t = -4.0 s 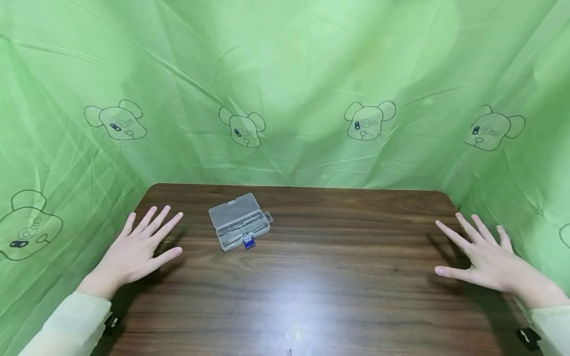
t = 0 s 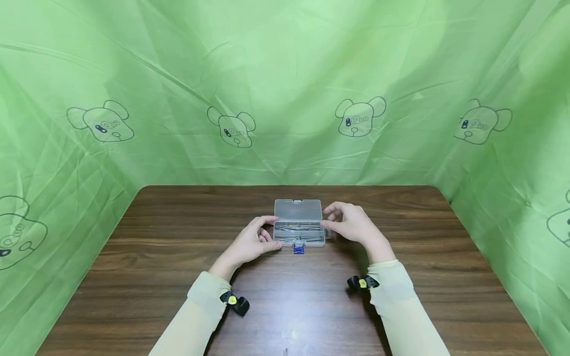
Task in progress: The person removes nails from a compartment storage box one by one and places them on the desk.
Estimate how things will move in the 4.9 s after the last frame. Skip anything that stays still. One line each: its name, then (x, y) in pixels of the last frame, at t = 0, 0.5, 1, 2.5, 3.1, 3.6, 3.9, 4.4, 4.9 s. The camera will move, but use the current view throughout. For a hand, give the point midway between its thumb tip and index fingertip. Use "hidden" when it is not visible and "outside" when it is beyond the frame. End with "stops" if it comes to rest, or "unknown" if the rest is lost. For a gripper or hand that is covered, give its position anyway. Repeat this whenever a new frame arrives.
thin metal nail: hidden hidden hidden hidden (299, 227) (302, 210) (332, 202) (346, 207) (344, 217)
right hand: (322, 220) (293, 224) (294, 231) (301, 236) (302, 231) (304, 213) (332, 205) (350, 213) (344, 218)

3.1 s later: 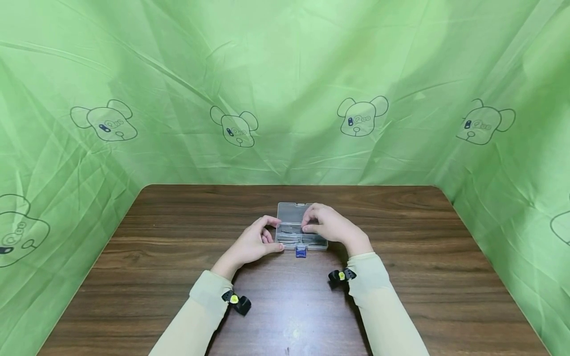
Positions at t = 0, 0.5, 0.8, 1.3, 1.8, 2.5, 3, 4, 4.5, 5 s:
thin metal nail: (300, 226) (303, 209) (333, 202) (348, 207) (345, 217) (342, 218) (341, 219) hidden hidden (341, 220)
right hand: (303, 231) (305, 212) (333, 205) (351, 213) (345, 218) (344, 220) (341, 219) (315, 217) (286, 223) (286, 231)

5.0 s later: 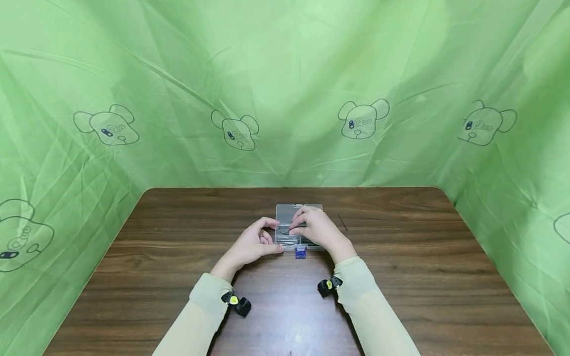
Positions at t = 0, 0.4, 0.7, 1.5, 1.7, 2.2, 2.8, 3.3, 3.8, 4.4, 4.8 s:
thin metal nail: hidden hidden hidden (293, 218) (294, 215) (298, 210) (324, 206) (346, 202) (354, 217) (350, 222) (350, 223)
right hand: (288, 233) (288, 235) (290, 236) (291, 220) (293, 217) (298, 213) (321, 207) (347, 205) (354, 218) (351, 223) (352, 223)

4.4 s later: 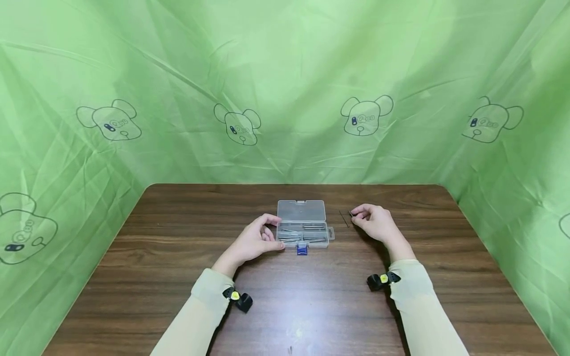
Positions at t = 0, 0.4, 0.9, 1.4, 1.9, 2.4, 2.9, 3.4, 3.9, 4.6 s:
right hand: (353, 218) (354, 218) (354, 217) (345, 211) (318, 217) (296, 223) (290, 228) (292, 231) stops

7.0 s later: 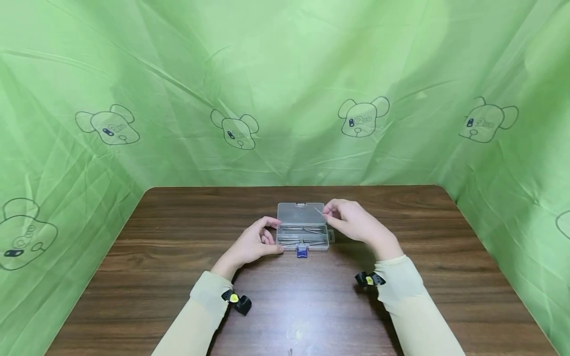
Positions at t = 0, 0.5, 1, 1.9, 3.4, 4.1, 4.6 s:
thin metal nail: (321, 213) (362, 201) (362, 217) stops
right hand: (324, 218) (365, 207) (365, 219) (364, 222) (363, 213) (331, 227) (312, 229)

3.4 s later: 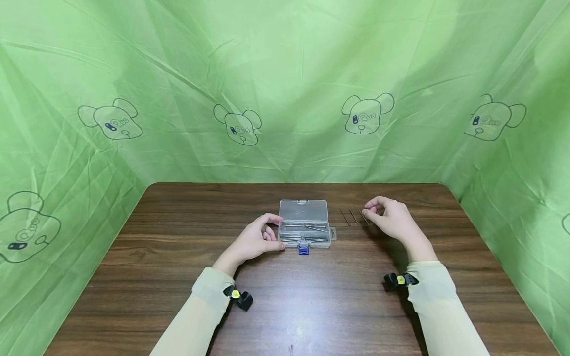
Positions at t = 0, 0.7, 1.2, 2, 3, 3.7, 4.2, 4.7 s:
thin metal nail: hidden hidden hidden hidden hidden (315, 228) (314, 221) (328, 205)
right hand: (365, 211) (333, 224) (314, 226) (315, 231) (315, 233) (316, 232) (317, 222) (330, 208)

